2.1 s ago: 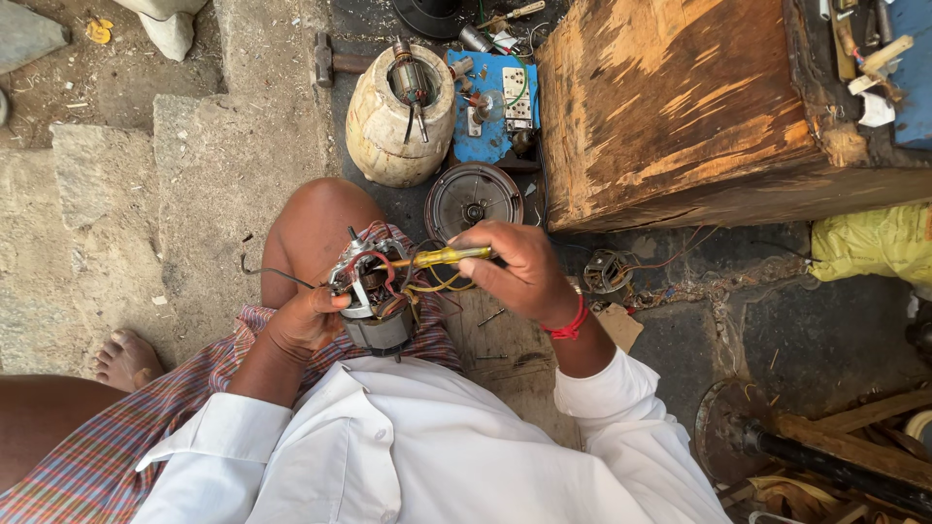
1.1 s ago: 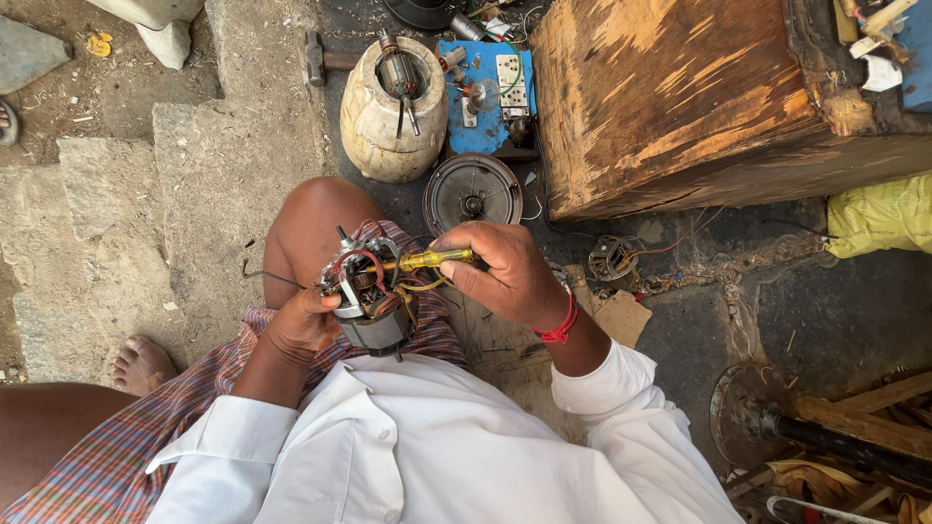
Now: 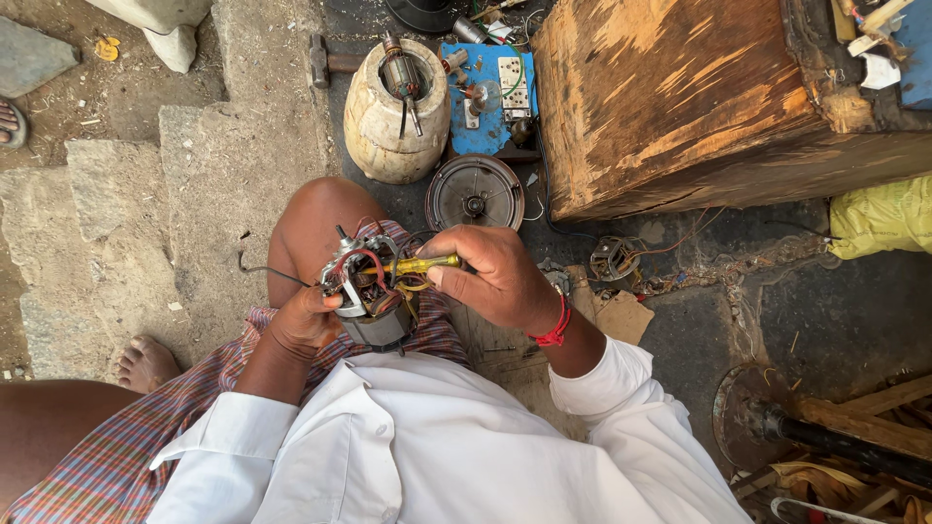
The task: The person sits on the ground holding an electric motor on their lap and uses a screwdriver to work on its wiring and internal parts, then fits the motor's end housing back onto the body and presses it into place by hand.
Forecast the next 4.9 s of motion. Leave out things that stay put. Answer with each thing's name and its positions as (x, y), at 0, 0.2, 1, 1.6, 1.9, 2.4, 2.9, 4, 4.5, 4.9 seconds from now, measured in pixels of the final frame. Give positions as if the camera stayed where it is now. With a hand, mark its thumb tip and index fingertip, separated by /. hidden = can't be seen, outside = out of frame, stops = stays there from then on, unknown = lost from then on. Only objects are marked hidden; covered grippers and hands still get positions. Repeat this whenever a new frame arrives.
electric motor with coloured wires: (370, 297) (371, 297) (369, 293) (373, 281) (373, 273) (374, 254) (380, 263) (419, 269) stops
yellow-handled screwdriver: (419, 265) (421, 264) (427, 252) (431, 247) (428, 240) (425, 234) (433, 252) (447, 226) (460, 230) (465, 234)
left hand: (337, 301)/(380, 261) (338, 299)/(379, 260) (335, 295)/(379, 268) (349, 287)/(385, 251) (348, 282)/(379, 233) (362, 279)/(372, 215) (380, 295)/(386, 230) (419, 299)/(402, 238) (432, 310)/(396, 246) (433, 316)/(399, 231)
right hand: (435, 273)/(430, 256) (437, 272)/(430, 255) (441, 261)/(449, 243) (439, 259)/(453, 241) (434, 252)/(445, 234) (437, 243)/(440, 226) (443, 261)/(451, 246) (426, 244)/(432, 237) (441, 247)/(442, 242) (441, 245)/(439, 238)

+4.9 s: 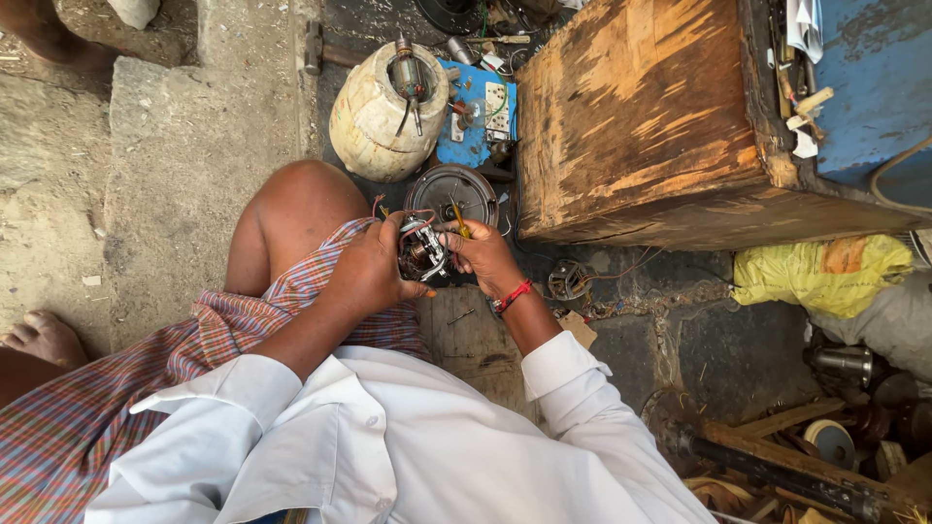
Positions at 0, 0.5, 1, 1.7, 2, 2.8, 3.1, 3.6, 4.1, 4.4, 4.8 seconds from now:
yellow-handled screwdriver: (462, 224) (459, 228) (457, 226) (459, 231) (460, 228) (458, 228) (484, 226) (460, 268) (444, 262) stops
left hand: (425, 298)/(402, 212) (425, 300)/(403, 215) (426, 298)/(406, 213) (438, 290)/(411, 210) (436, 292)/(417, 209) (432, 284)/(415, 212) (429, 282)/(413, 209) stops
right hand: (440, 231)/(435, 226) (438, 237)/(435, 234) (438, 234)/(434, 233) (440, 236)/(436, 231) (439, 235)/(435, 230) (440, 234)/(434, 229) (473, 237)/(471, 226) (463, 274)/(463, 254) (443, 273)/(450, 271) (440, 271)/(448, 270) (435, 272)/(444, 269)

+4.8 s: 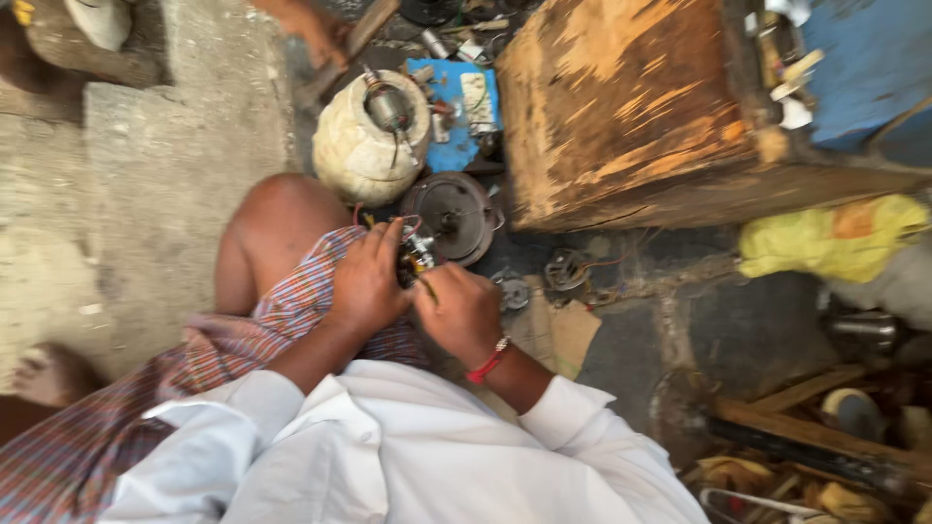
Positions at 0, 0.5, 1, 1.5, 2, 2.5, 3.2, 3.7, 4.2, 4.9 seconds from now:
yellow-handled screwdriver: (424, 279) (430, 280) (431, 280) (428, 280) (461, 276) (442, 285) (435, 277) (437, 276) (451, 284) (443, 281)
right hand: (415, 284)/(423, 281) (423, 282)/(430, 280) (425, 280)/(432, 278) (420, 281)/(427, 275) (457, 279)/(465, 277) (436, 288)/(447, 284) (424, 277)/(434, 273) (426, 275)/(437, 269) (441, 282)/(451, 281) (433, 281)/(445, 278)

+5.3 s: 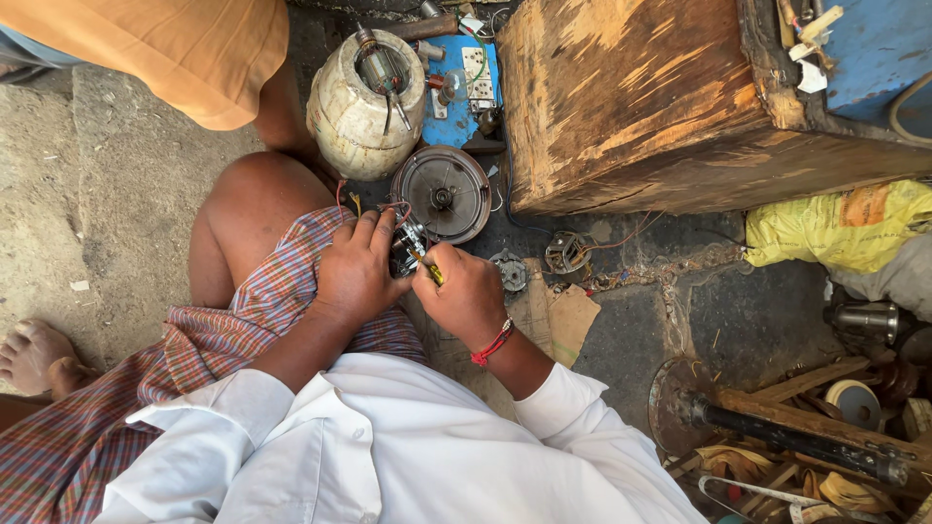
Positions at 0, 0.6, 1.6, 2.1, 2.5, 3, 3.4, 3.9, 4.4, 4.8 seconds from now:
electric motor with coloured wires: (406, 249) (400, 245) (392, 250) (389, 249) (383, 247) (380, 247) (353, 232) (332, 233) (309, 229) (258, 214)
yellow-handled screwdriver: (430, 266) (466, 257) (419, 215) (427, 214) (424, 212) (420, 208) (382, 175) (338, 153) (309, 138) (425, 145)
left hand: (415, 274)/(387, 210) (406, 275)/(381, 207) (401, 279)/(375, 213) (397, 292)/(368, 199) (392, 295)/(350, 205) (392, 288)/(354, 206) (370, 265)/(337, 192) (307, 228)/(314, 198) (282, 208)/(302, 186) (202, 190)/(242, 178)
right hand: (419, 267)/(432, 266) (457, 256)/(466, 255) (403, 225)/(408, 210) (411, 223)/(415, 207) (408, 221)/(414, 205) (401, 221)/(407, 203) (364, 191)/(365, 175) (321, 166)/(326, 153) (295, 150)/(298, 135) (450, 164)/(438, 145)

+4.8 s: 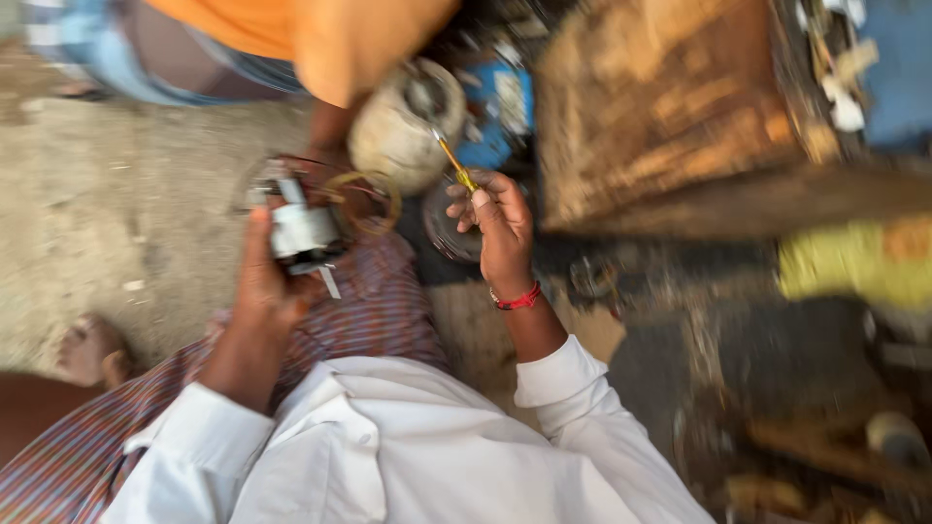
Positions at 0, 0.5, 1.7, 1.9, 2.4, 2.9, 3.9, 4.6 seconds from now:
electric motor with coloured wires: (301, 229) (378, 224) (406, 229) (404, 227) (401, 233) (412, 236) (422, 238) (426, 239)
yellow-handled screwdriver: (460, 172) (498, 325) (479, 341) stops
round grey metal motor end housing: (532, 294) (532, 294) (522, 273) (482, 279) (521, 309) (528, 309) stops
left hand: (255, 204)/(290, 194) (347, 200)/(381, 191) (380, 199)/(411, 203) (373, 199)/(407, 201) (374, 207)/(406, 201) (388, 211)/(407, 208) (398, 217)/(390, 201) (405, 215)/(420, 222)
right hand: (482, 189)/(471, 171) (488, 325)/(493, 301) (515, 280)/(532, 256) (487, 288)/(493, 257) (508, 311)/(524, 281) (407, 262)/(438, 209) (426, 267)/(444, 214) (422, 258)/(431, 209)

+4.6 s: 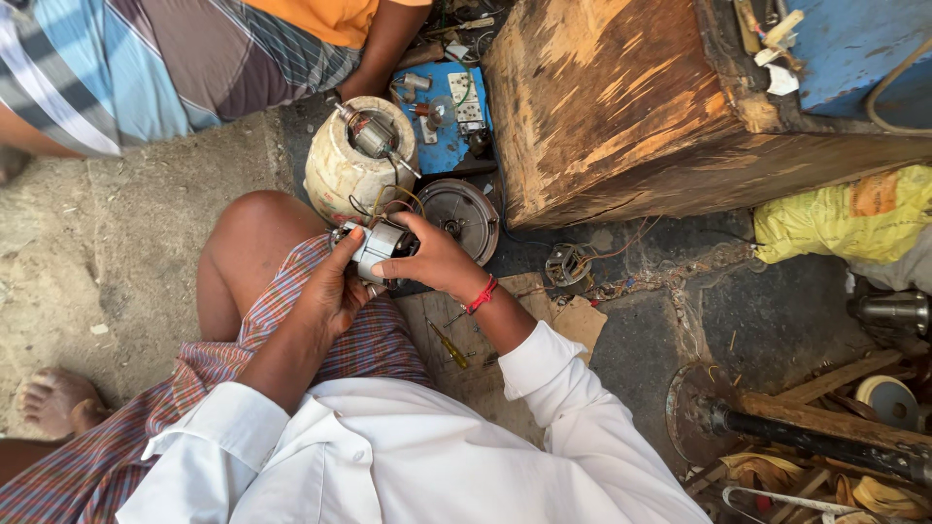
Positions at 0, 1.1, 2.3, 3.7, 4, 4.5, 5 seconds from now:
electric motor with coloured wires: (382, 250) (380, 258) (378, 265) (359, 286) (352, 285) stops
left hand: (356, 228)/(375, 232) (362, 234)/(375, 231) (361, 252)/(370, 230) (325, 297)/(358, 252) (320, 292)/(355, 256) (315, 283)/(351, 249) (313, 284)/(354, 249)
right hand: (378, 271)/(384, 218) (421, 283)/(421, 287) (421, 295)/(420, 296) (408, 321)/(410, 318) (404, 322)/(405, 322) stops

